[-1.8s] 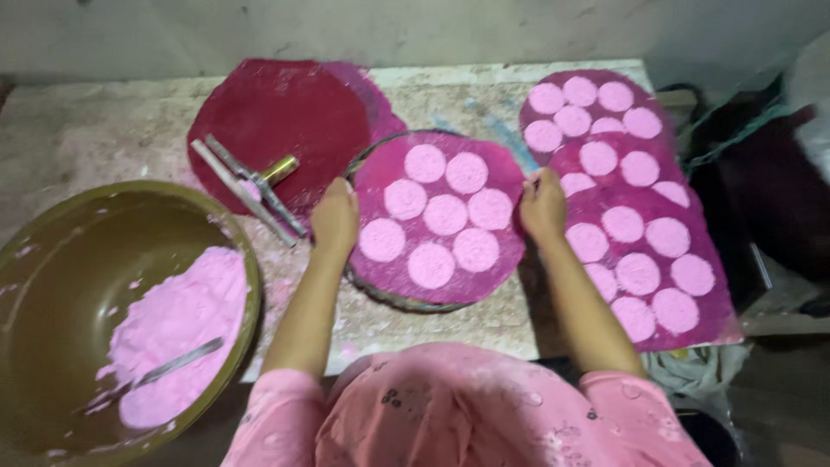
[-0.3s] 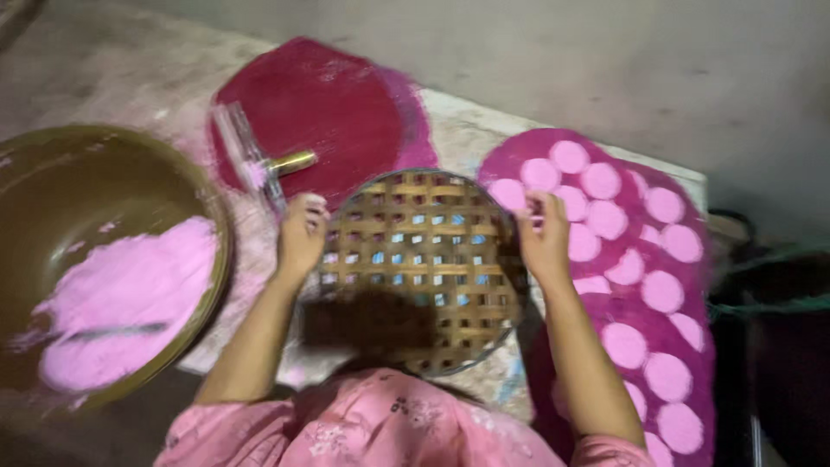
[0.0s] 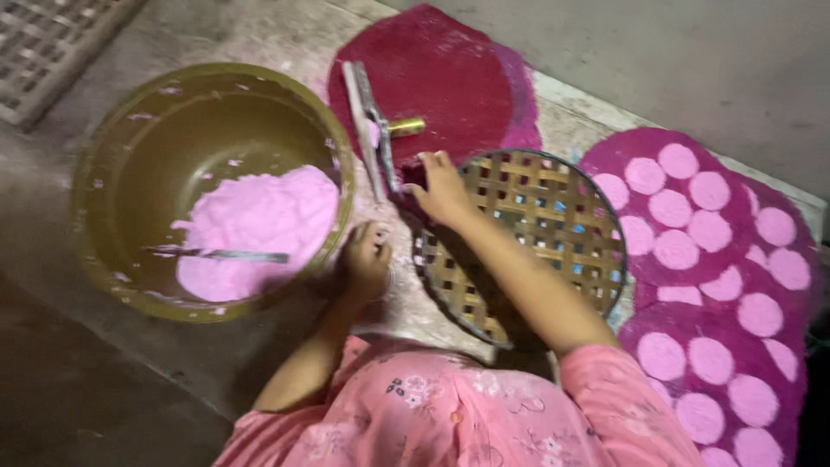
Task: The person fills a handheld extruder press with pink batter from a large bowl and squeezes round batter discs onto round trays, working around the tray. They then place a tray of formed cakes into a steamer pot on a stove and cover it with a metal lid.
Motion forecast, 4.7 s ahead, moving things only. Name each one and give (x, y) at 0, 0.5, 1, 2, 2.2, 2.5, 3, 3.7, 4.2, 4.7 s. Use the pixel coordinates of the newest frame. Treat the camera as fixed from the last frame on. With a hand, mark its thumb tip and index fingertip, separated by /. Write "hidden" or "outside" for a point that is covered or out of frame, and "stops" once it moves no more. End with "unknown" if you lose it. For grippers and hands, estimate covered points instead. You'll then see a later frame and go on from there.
handheld extruder press with brass barrel: (373, 132) (397, 99) (632, 327) (686, 398) (678, 398) (674, 382) (673, 387) (663, 352) (513, 291) (294, 380)
round dark red mesh mat: (421, 91) (421, 91) (421, 91) (416, 99) (419, 95) (470, 127) (522, 241) stops
small white ring mold: hidden (373, 284) (373, 284) (373, 284) (373, 284) (373, 284) (373, 284) (381, 269) (460, 272) (463, 261)
left hand: (388, 242)/(379, 221) (391, 207)/(392, 188) (420, 152)/(419, 151) (440, 192)/(445, 153) (440, 158)/(439, 154) (508, 177)/(525, 165) (533, 332)/(552, 323) (368, 265)/(363, 254) (439, 305)/(455, 249) (256, 357)/(288, 321)
right hand: (402, 184)/(421, 149) (383, 144)/(404, 131) (580, 372)/(592, 383) (624, 432)/(634, 428) (618, 431)/(625, 431) (613, 419)/(620, 422) (611, 421)/(618, 422) (596, 393)/(603, 366) (507, 361)/(505, 354) (274, 396)/(314, 372)

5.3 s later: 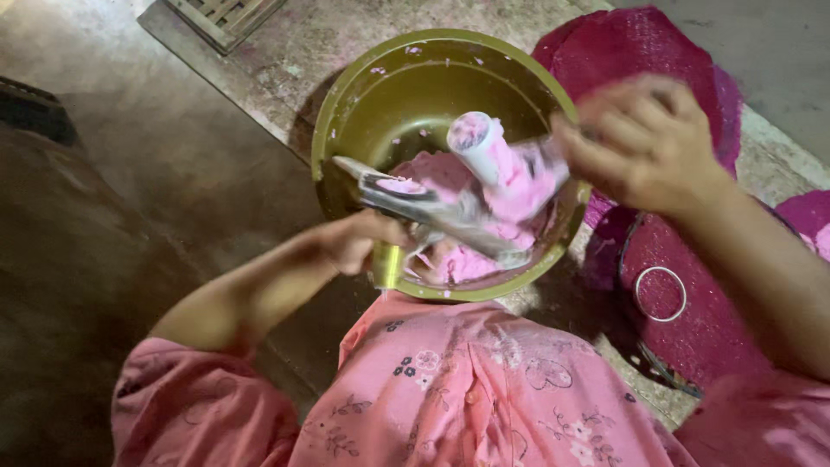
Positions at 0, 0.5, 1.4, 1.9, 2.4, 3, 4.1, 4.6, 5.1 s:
handheld extruder press with brass barrel: (441, 201) (384, 169) (384, 120) (418, 141) (397, 171) (327, 136) (388, 145) (429, 174) (432, 166)
long flat metal spatula: hidden hidden (461, 126) (487, 132) (502, 197) (479, 178) (512, 163) (558, 161) (573, 175)
left hand: (405, 239)/(427, 237) (364, 222)/(368, 215) (407, 170)/(412, 163) (404, 198)/(410, 180) (381, 217)/(387, 185) (352, 151)/(336, 134) (397, 164)/(370, 104) (437, 196)/(430, 156) (434, 189)/(419, 134)
right hand: (574, 147)/(564, 132) (463, 228)/(452, 197) (492, 169)/(488, 139) (516, 175)/(502, 146) (553, 197)/(524, 183) (508, 199)/(473, 172) (547, 173)/(510, 165) (479, 203)/(468, 189) (483, 199)/(468, 176)

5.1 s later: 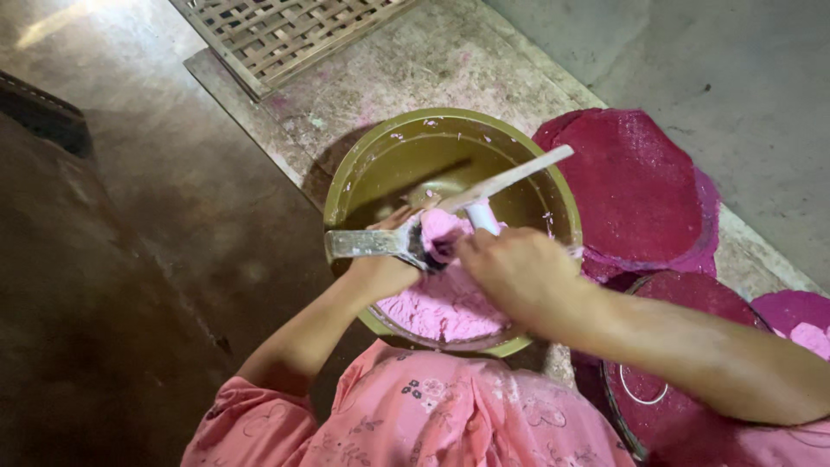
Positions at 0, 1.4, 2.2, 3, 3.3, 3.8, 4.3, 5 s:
handheld extruder press with brass barrel: (438, 227) (420, 219) (396, 171) (395, 172) (557, 313) outside (799, 451) (737, 400)
long flat metal spatula: (564, 253) (492, 239) (440, 254) (402, 298) stops
left hand: (437, 248)/(429, 198) (429, 240)/(425, 185) (403, 195)/(383, 144) (399, 226)/(409, 214) (518, 344)/(535, 316) (629, 462)/(641, 428) (752, 462)/(788, 424) (671, 301)/(694, 288)
right hand: (484, 265)/(472, 242) (549, 276)/(527, 238) (466, 279)/(448, 238) (467, 253)/(473, 196) (693, 316)/(700, 234) outside outside outside/(727, 466)

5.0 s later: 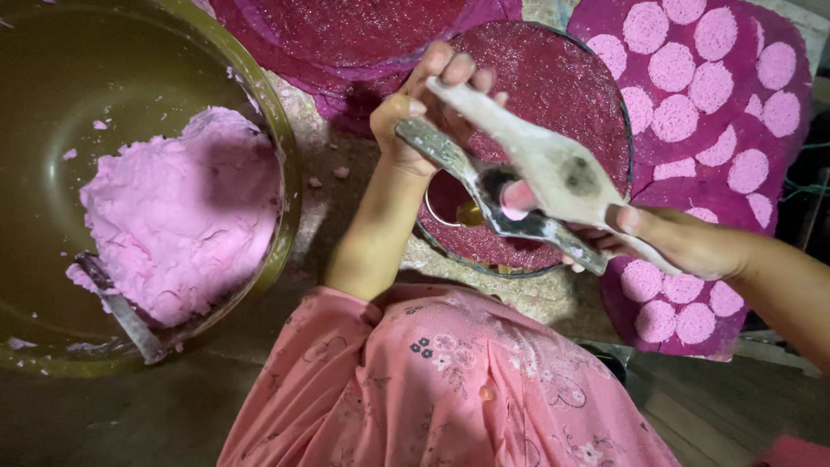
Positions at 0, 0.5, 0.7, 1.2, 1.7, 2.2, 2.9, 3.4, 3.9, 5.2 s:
handheld extruder press with brass barrel: (545, 182) (493, 175) (509, 175) (487, 163) (502, 156) (511, 157) (678, 219) (669, 219) (597, 194) (487, 133)
round dark red mesh mat: (532, 123) (532, 123) (532, 123) (532, 123) (532, 123) (532, 123) (532, 123) (529, 151) (526, 138) (526, 138)
small white ring mold: (453, 197) (453, 197) (453, 197) (453, 197) (453, 197) (453, 197) (460, 136) (458, 148) (466, 172) (462, 174)
left hand: (414, 111)/(432, 73) (357, 78)/(373, 79) (393, 85)/(406, 88) (360, 50)/(383, 58) (380, 49)/(409, 54) (373, 38)/(420, 22) (459, 170)/(436, 83) (441, 184)/(446, 168) (480, 197)/(467, 148) (366, 27)/(396, 61)
right hand: (623, 214)/(577, 232) (554, 204)/(531, 240) (567, 198)/(546, 244) (537, 193)/(527, 230) (555, 184)/(541, 216) (570, 210)/(526, 195) (705, 296)/(660, 222) (695, 295)/(642, 224) (645, 269)/(585, 223) (523, 165)/(527, 169)

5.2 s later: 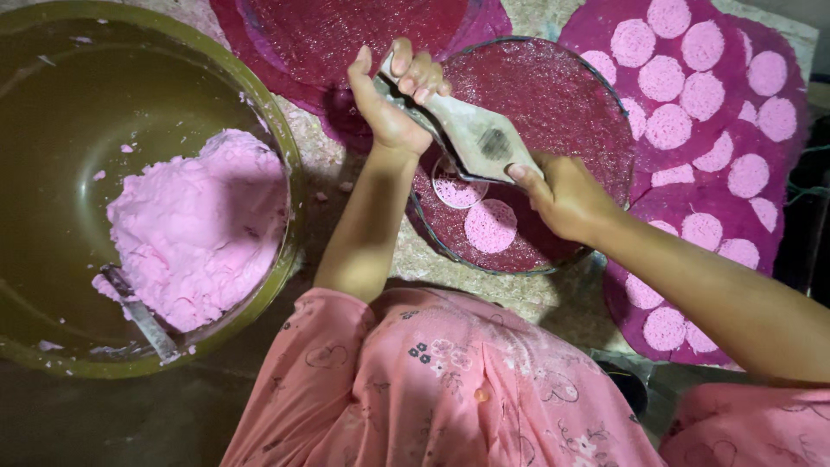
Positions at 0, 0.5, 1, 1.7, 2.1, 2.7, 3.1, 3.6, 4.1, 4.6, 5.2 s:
handheld extruder press with brass barrel: (480, 140) (488, 135) (482, 139) (646, 199) (480, 292) (316, 322) (173, 227) outside outside outside outside
small white ring mold: (459, 180) (459, 180) (459, 180) (465, 127) (455, 103) stops
long flat metal spatula: (140, 313) (140, 313) (140, 313) (140, 313) (140, 313) hidden hidden hidden (114, 277) (110, 222) (163, 276)
left hand: (365, 49)/(393, 78) (376, 55)/(404, 79) (370, 50)/(414, 56) (467, 165)/(462, 69) (469, 330)/(530, 262) (260, 280)/(291, 265) (198, 286)/(222, 278) (19, 256)/outside (31, 260)/outside (48, 244)/outside (16, 222)/outside
right hand: (515, 168)/(521, 173) (527, 159)/(538, 182) (515, 169)/(513, 177) (655, 257)/(612, 231) (539, 338)/(578, 287) (425, 356)/(425, 319) (192, 134)/(115, 116) (170, 283)/(184, 266) (196, 248)/(168, 245) (219, 196)/(212, 190) (244, 251)/(209, 244)

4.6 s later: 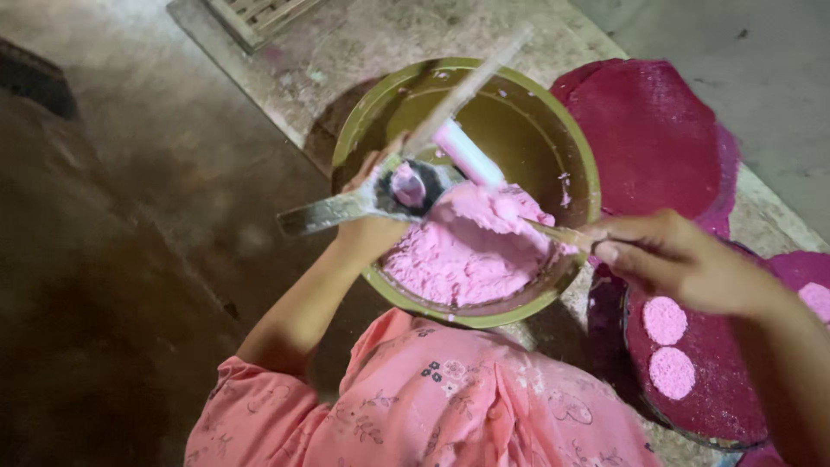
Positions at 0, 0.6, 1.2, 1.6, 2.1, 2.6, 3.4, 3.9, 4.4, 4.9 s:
handheld extruder press with brass barrel: (415, 171) (395, 162) (458, 199) (431, 189) (456, 203) (443, 195) (431, 184) (403, 141) (404, 148) (417, 113)
long flat metal spatula: (555, 232) (450, 265) (535, 221) (516, 219) (601, 225) (620, 221) (509, 211) (479, 192) (558, 130) (481, 151)
left hand: (435, 206)/(400, 136) (412, 179)/(380, 126) (460, 223)/(462, 163) (447, 213)/(437, 195) (473, 224)/(474, 194) (460, 222)/(459, 174) (435, 208)/(429, 176) (423, 165)/(389, 95) (400, 198)/(409, 164) (434, 181)/(438, 158)
right hand: (599, 254)/(571, 243) (489, 282)/(460, 260) (569, 228)/(561, 230) (581, 246)/(552, 220) (513, 247)/(502, 223) (525, 231)/(508, 210) (549, 237)/(532, 210) (511, 238)/(493, 208) (584, 168)/(573, 126) (502, 185)/(494, 155)

